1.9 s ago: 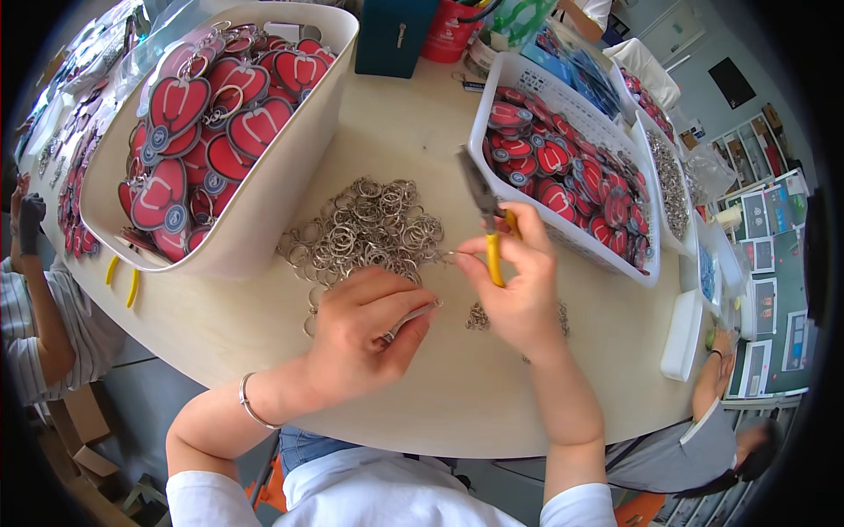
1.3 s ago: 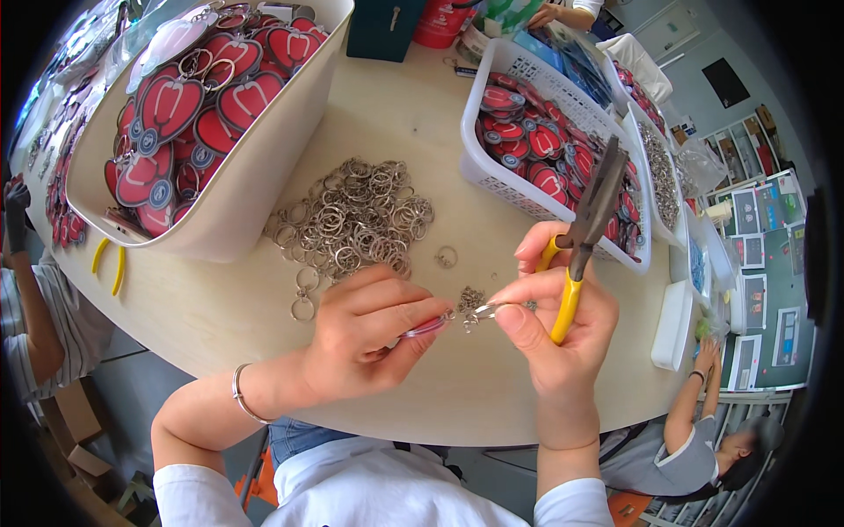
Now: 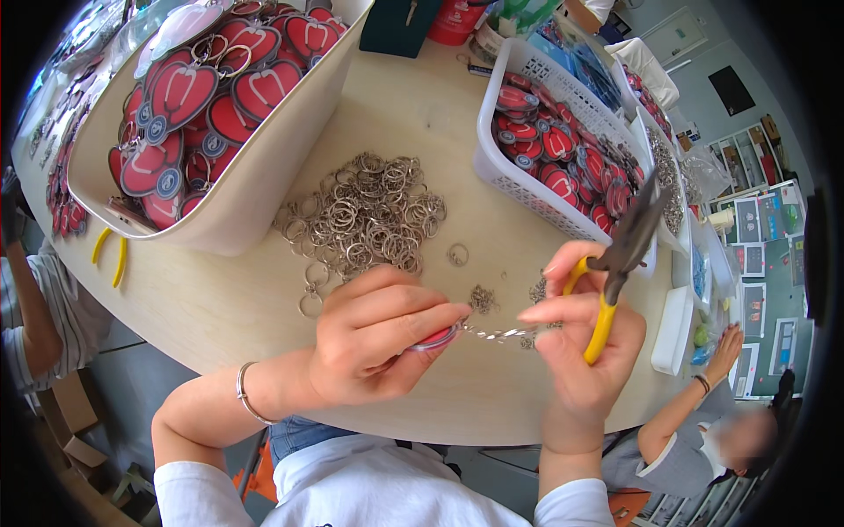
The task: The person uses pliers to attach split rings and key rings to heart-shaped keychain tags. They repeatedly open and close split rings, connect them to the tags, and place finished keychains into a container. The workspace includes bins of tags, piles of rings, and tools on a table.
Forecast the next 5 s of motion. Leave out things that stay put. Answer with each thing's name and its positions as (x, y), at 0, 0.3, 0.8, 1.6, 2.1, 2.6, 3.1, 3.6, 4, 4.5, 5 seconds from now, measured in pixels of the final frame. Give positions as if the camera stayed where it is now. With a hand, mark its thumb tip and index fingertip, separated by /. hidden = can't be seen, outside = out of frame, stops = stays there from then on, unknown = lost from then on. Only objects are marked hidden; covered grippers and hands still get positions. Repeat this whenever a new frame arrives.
yellow-handled pliers: (617, 266) (513, 346) (501, 366) (489, 375) (484, 388) (474, 361) (472, 329) (488, 310) (507, 327) (582, 289) (513, 252)
red heart-shaped tag: (434, 339) (418, 358) (414, 351) (412, 366) (407, 372) (405, 342) (173, 19) (193, 24) stops
metal key ring with chain: (525, 331) (454, 336) (447, 333) (438, 350) (433, 359) hidden hidden hidden hidden hidden hidden
left hand: (436, 331)/(464, 311) (417, 336)/(455, 313) (407, 334)/(450, 311) (392, 360)/(441, 319) (393, 355)/(434, 326) (381, 342)/(433, 305) (147, 47)/(147, 11) (147, 86)/(148, 42) (398, 63)/(435, 7) (527, 159)/(550, 139) (558, 149)/(558, 133)
right hand: (518, 348)/(528, 314) (481, 399)/(511, 361) (481, 398)/(513, 376) (468, 416)/(496, 389) (469, 410)/(493, 397) (463, 399)/(483, 373) (447, 362)/(437, 339) (449, 341)/(442, 331) (470, 355)/(455, 347) (536, 315)/(529, 292) (498, 274)/(510, 267)

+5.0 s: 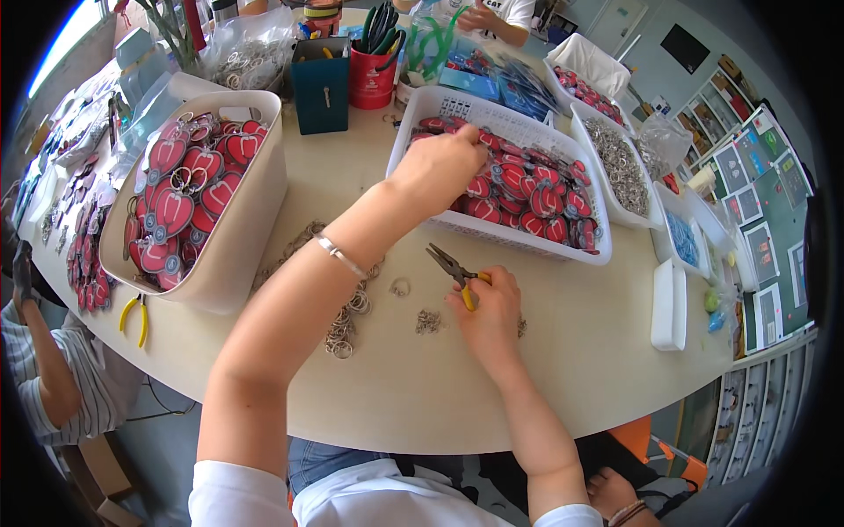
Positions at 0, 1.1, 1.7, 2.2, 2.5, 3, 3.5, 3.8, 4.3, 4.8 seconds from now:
yellow-handled pliers: (462, 275) (463, 338) (462, 319) (453, 325) (447, 324) (439, 337) (435, 340) (445, 328) (451, 331) (434, 344)
red heart-shaped tag: hidden (408, 345) (410, 339) (407, 346) (408, 349) (410, 354) (408, 357) (409, 358) (410, 357) (413, 363)
left hand: (472, 174)/(471, 159) (427, 336)/(434, 343) (430, 359)/(419, 329) (426, 363)/(410, 340) (424, 365)/(411, 344) (429, 368)/(418, 350) (423, 367)/(415, 353) (422, 373)/(415, 359) (405, 359)/(409, 344) (397, 363)/(404, 345)
right hand: (453, 298)/(463, 289) (440, 346)/(444, 330) (435, 345)/(439, 338) (433, 351)/(438, 346) (431, 355)/(440, 347) (434, 362)/(454, 349) (434, 357)/(450, 343) (430, 366)/(438, 353) (429, 349)/(446, 339) (434, 358)/(445, 347)

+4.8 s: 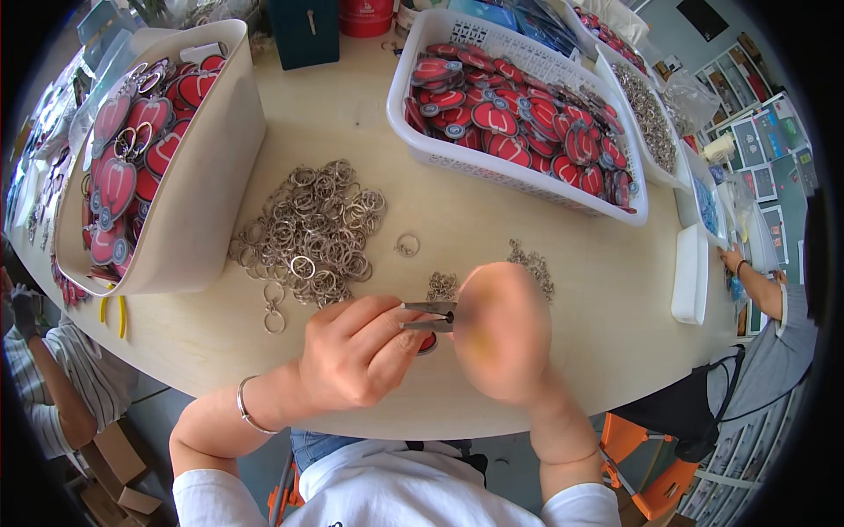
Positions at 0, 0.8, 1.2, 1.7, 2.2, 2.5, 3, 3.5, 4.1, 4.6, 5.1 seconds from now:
yellow-handled pliers: (451, 318) (409, 217) (450, 218) (501, 275) (497, 292) (498, 290) (514, 330) (484, 351) (474, 365) stops
red heart-shaped tag: (426, 343) (420, 343) (401, 337) (413, 332) (416, 335) (414, 334) (399, 336) (381, 362) (373, 358) stops
metal key ring with chain: (407, 245) (411, 248) (443, 240) (422, 313) (405, 331) (408, 332) (423, 356) (398, 352) (388, 352) (392, 361) (393, 365)
left hand: (406, 341)/(414, 323) (399, 346)/(419, 319) (396, 328)/(409, 310) (398, 338)/(410, 304) (397, 341)/(412, 305) (399, 336)/(409, 307) (389, 330)/(404, 303) (370, 350)/(394, 334) (364, 357)/(386, 322) (374, 353)/(390, 335) (373, 353)/(390, 341)
right hand: (450, 333)/(464, 322) (417, 257)/(423, 232) (437, 254)/(456, 238) (433, 335)/(443, 308) (424, 358)/(431, 324) (423, 359)/(441, 327) (447, 399)/(500, 343) (460, 380)/(502, 357) (453, 369)/(502, 367) (449, 387)/(489, 370) (451, 385)/(493, 373)

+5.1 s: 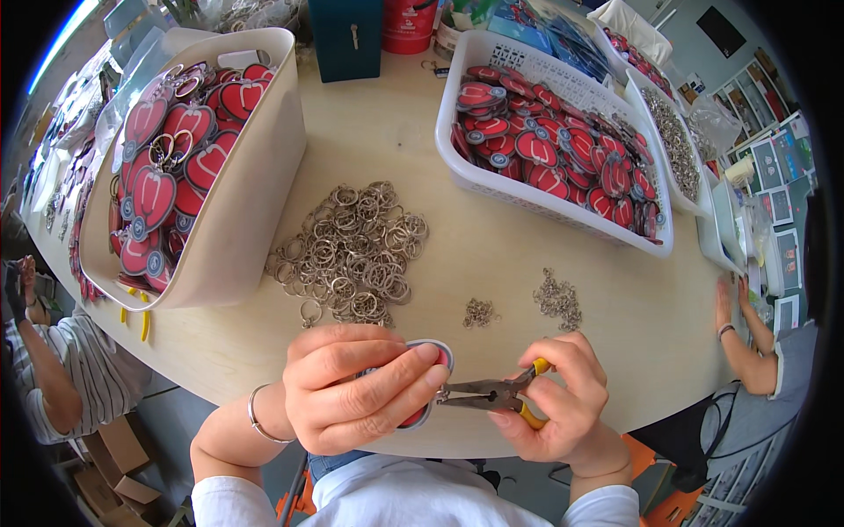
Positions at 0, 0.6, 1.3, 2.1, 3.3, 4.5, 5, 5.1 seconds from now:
yellow-handled pliers: (506, 394) (505, 402) (511, 395) (537, 129) (522, 290) (485, 303) (491, 296) (485, 304)
red heart-shaped tag: (421, 385) (415, 383) (425, 375) (146, 119) stops
metal key ring with chain: (443, 393) (446, 371) hidden hidden hidden hidden hidden hidden
red heart-shaped tag: hidden hidden hidden hidden (458, 323) (445, 330) (433, 320) (434, 321)
left hand: (417, 378)/(439, 369) (410, 374)/(435, 371) (420, 376)/(442, 374) (140, 170)/(121, 140) (466, 331)/(472, 322) (457, 328)/(454, 338) (449, 325)/(446, 322) (450, 325)/(448, 323)
right hand: (485, 408)/(525, 398) (486, 411)/(535, 411) (496, 409)/(537, 406) (540, 154)/(554, 143) (495, 322)/(510, 315) (473, 329)/(490, 319) (485, 318)/(502, 313) (480, 326)/(495, 318)

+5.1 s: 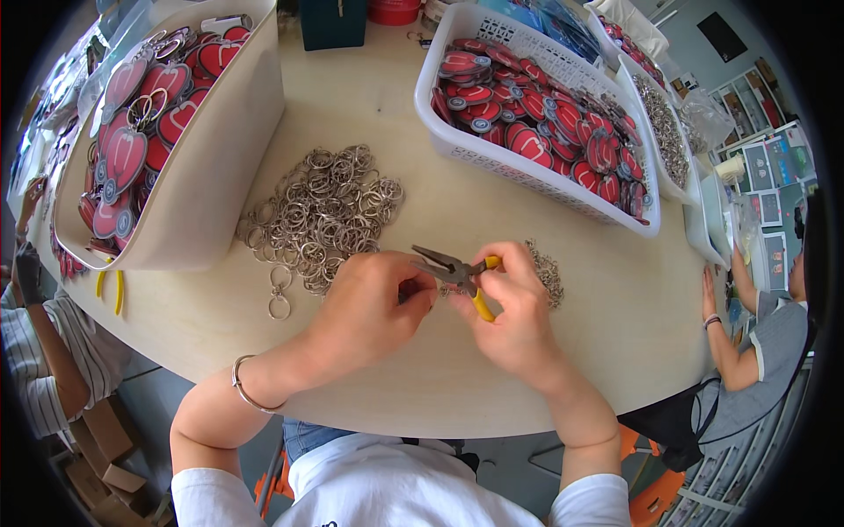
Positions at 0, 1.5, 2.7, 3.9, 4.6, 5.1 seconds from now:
yellow-handled pliers: (463, 274) (499, 253) (437, 175) (533, 270) (546, 256) (546, 274)
red heart-shaped tag: (409, 290) (433, 294) (384, 298) (385, 335) (388, 344) (391, 344)
metal key ring with chain: hidden hidden (415, 197) (440, 311) (448, 295) (445, 310)
left hand: (426, 295)/(424, 292) (446, 317)/(438, 293) (379, 294)/(384, 277) (392, 324)/(392, 312) (381, 333)/(393, 316) (381, 335)/(395, 315)
right hand: (457, 297)/(474, 288) (467, 299)/(472, 295) (427, 205)/(432, 198) (437, 322)/(435, 304) (448, 305)/(446, 288) (439, 323)/(438, 301)

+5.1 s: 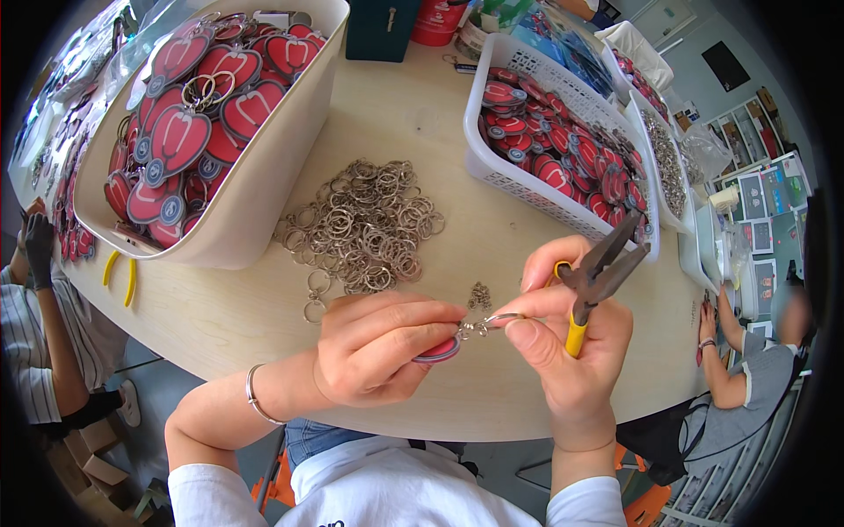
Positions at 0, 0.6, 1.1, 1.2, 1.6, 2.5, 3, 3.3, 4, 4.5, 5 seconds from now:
yellow-handled pliers: (587, 290) (588, 300) (595, 317) (592, 323) (505, 365) (489, 383) (471, 381) (477, 376) (487, 378) (483, 395) (484, 393)
red heart-shaped tag: (438, 349) (437, 347) (433, 345) (428, 347) (417, 381) (418, 383) (413, 391) (411, 387) (403, 394) stops
metal key ring with chain: (504, 318) (504, 329) (512, 345) (512, 352) (453, 340) (441, 374) (446, 354) (437, 344) (432, 384) (445, 372) (433, 391)
left hand: (425, 342)/(447, 323) (425, 339)/(447, 322) (422, 340)/(443, 322) (420, 342)/(441, 321) (409, 357)/(428, 347) (413, 367)/(423, 365) (408, 369)/(419, 370) (402, 363)/(416, 370) (404, 373)/(412, 376) (415, 388)/(419, 383) (410, 384)/(418, 380)
right hand: (498, 329)/(498, 310) (496, 338)/(499, 324) (498, 358)/(502, 334) (501, 366)/(503, 336) (477, 395)/(512, 370) (477, 397)/(499, 382) (463, 396)/(472, 373) (469, 383)/(482, 356) (463, 395)/(480, 371) (472, 403)/(502, 396) (497, 382)/(507, 373)

